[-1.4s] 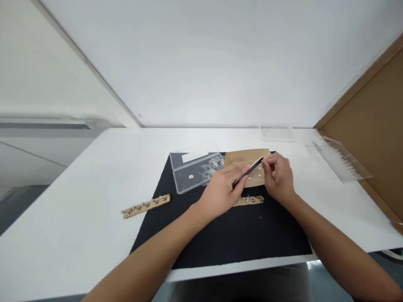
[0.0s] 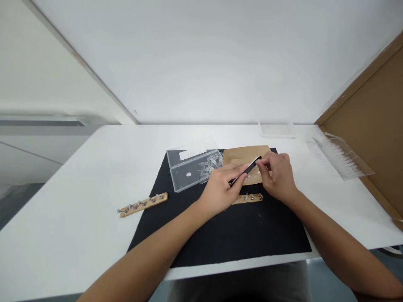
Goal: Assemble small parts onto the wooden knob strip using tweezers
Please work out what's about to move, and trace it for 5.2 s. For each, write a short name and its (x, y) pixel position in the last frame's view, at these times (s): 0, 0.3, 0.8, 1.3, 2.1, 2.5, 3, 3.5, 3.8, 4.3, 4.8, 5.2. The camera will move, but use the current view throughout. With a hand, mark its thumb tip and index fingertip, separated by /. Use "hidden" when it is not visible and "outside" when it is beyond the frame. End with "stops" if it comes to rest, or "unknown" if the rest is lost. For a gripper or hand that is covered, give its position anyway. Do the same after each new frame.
black nail file: (246, 170) (246, 170) (247, 170) (246, 171) (230, 152) (248, 167) (249, 170) (251, 170) (251, 171) (250, 170) (245, 166) (235, 158)
clear artificial nail tip: (257, 162) (258, 162) (259, 162) (254, 167) (256, 173) (253, 180) (253, 182) (255, 185) (256, 187) (253, 184) (250, 178) (242, 170)
left hand: (249, 175)/(254, 166) (249, 175)/(255, 168) (248, 174)/(255, 166) (248, 175)/(255, 167) (229, 161)/(233, 151) (251, 180)/(252, 178) (254, 182)/(254, 180) (256, 186)/(257, 184) (259, 188)/(257, 187) (257, 185)/(253, 188) (250, 175)/(251, 181) (240, 167)/(243, 172)
right hand: (258, 163)/(263, 169) (260, 163)/(264, 169) (260, 162)/(265, 169) (257, 166)/(261, 173) (258, 171)/(267, 178) (258, 179)/(260, 189) (260, 180)/(263, 193) (256, 183)/(261, 195) (255, 184)/(260, 192) (251, 184)/(254, 180) (255, 194)/(255, 183) (260, 206)/(253, 199)

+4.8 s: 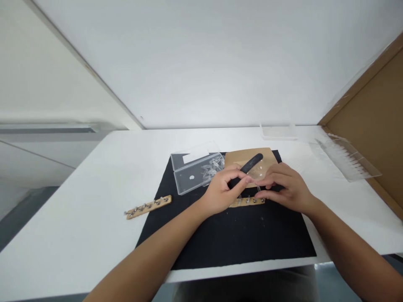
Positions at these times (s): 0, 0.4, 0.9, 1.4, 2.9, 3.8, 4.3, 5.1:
black nail file: (246, 169) (237, 161) (244, 165) (241, 163) (257, 191) (237, 171) stops
clear artificial nail tip: (252, 180) (244, 172) (250, 178) (247, 177) (262, 198) stops
left hand: (251, 178)/(252, 184) (241, 170)/(244, 175) (248, 181)/(249, 183) (246, 178)/(246, 182) (256, 202)/(257, 197) (240, 186)/(248, 184) stops
right hand: (257, 197)/(257, 186) (262, 209)/(255, 201) (265, 209)/(261, 197) (264, 210)/(265, 197) (262, 216)/(260, 202) (268, 209)/(266, 198) (266, 206)/(262, 196) (266, 206)/(262, 195)

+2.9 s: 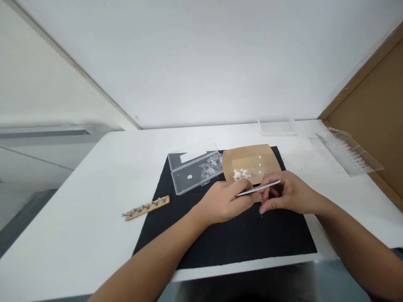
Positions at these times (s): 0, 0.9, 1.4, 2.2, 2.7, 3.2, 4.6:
black nail file: (255, 190) (234, 170) stops
left hand: (255, 200)/(255, 196) (237, 185)/(246, 182) stops
right hand: (260, 215)/(259, 200) (267, 207)/(265, 196) (265, 204)/(261, 194) (265, 203)/(261, 193) (265, 203)/(261, 193) (264, 203)/(261, 193) (266, 198)/(264, 197)

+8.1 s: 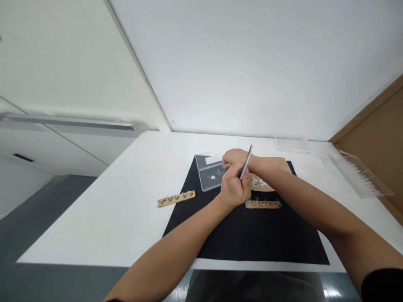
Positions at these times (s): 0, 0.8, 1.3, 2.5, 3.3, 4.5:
black nail file: (246, 165) (256, 164) (258, 165) (255, 161) (252, 162) (226, 156)
left hand: (247, 174)/(246, 161) (256, 177)/(267, 171) (268, 181)/(272, 176) (266, 175)/(268, 174) (269, 176)/(265, 176) (234, 164)/(229, 168)
right hand: (222, 165)/(225, 166) (276, 173)/(277, 171) (277, 180)/(277, 176) (273, 181)/(276, 178) (275, 179)/(270, 176) (282, 171)/(279, 167)

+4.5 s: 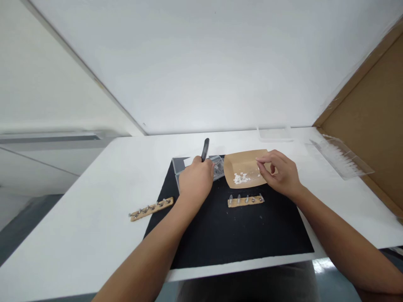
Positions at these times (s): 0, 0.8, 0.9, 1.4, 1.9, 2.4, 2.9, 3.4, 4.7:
black nail file: (203, 156) (240, 161) (241, 161) (246, 166) stops
clear artificial nail tip: (257, 160) (255, 162) (255, 162) (257, 160) (256, 161) (257, 161) (254, 163) (251, 166) (249, 167)
left hand: (213, 164)/(209, 168) (232, 170)/(239, 162) (231, 170)/(239, 161) (240, 174)/(246, 164) (241, 174)/(243, 166) (242, 176)/(245, 168) (242, 177)/(246, 167) (244, 174)/(245, 175) (244, 174)/(244, 178)
right hand: (261, 165)/(257, 162) (258, 165)/(256, 166) (258, 163)/(256, 164) (259, 163)/(260, 167) (258, 164)/(259, 167) (259, 164)/(262, 167) (256, 166)/(258, 170) (253, 167)/(256, 171) (252, 166)/(255, 171)

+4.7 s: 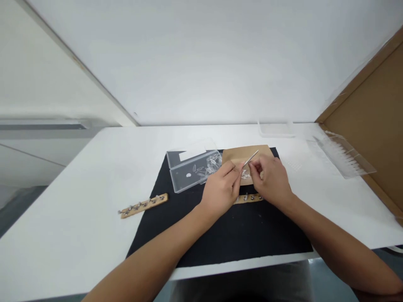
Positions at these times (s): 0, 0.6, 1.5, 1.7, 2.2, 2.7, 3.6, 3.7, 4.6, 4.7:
black nail file: (245, 164) (246, 162) (244, 163) (244, 163) (243, 163) (240, 157) (211, 157) (211, 158) (205, 170) (205, 170)
clear artificial nail tip: (249, 163) (251, 159) (251, 157) (249, 160) (247, 161) (250, 160) (252, 166) (249, 171) (249, 174) (249, 170)
left hand: (243, 170)/(243, 174) (243, 170)/(243, 173) (242, 169)/(244, 171) (242, 169)/(243, 174) (241, 169)/(245, 166) (237, 167)/(240, 156) (210, 167)/(213, 160) (216, 167)/(219, 159) (247, 176)/(248, 174) (247, 175)/(248, 172)
right hand: (252, 162)/(255, 167) (253, 161)/(256, 167) (252, 159)/(257, 165) (251, 161)/(254, 166) (248, 162)/(252, 167) (252, 162)/(254, 166) (254, 168)/(258, 169) (251, 171)/(257, 174) (255, 177)/(251, 183) (255, 176)/(254, 182)

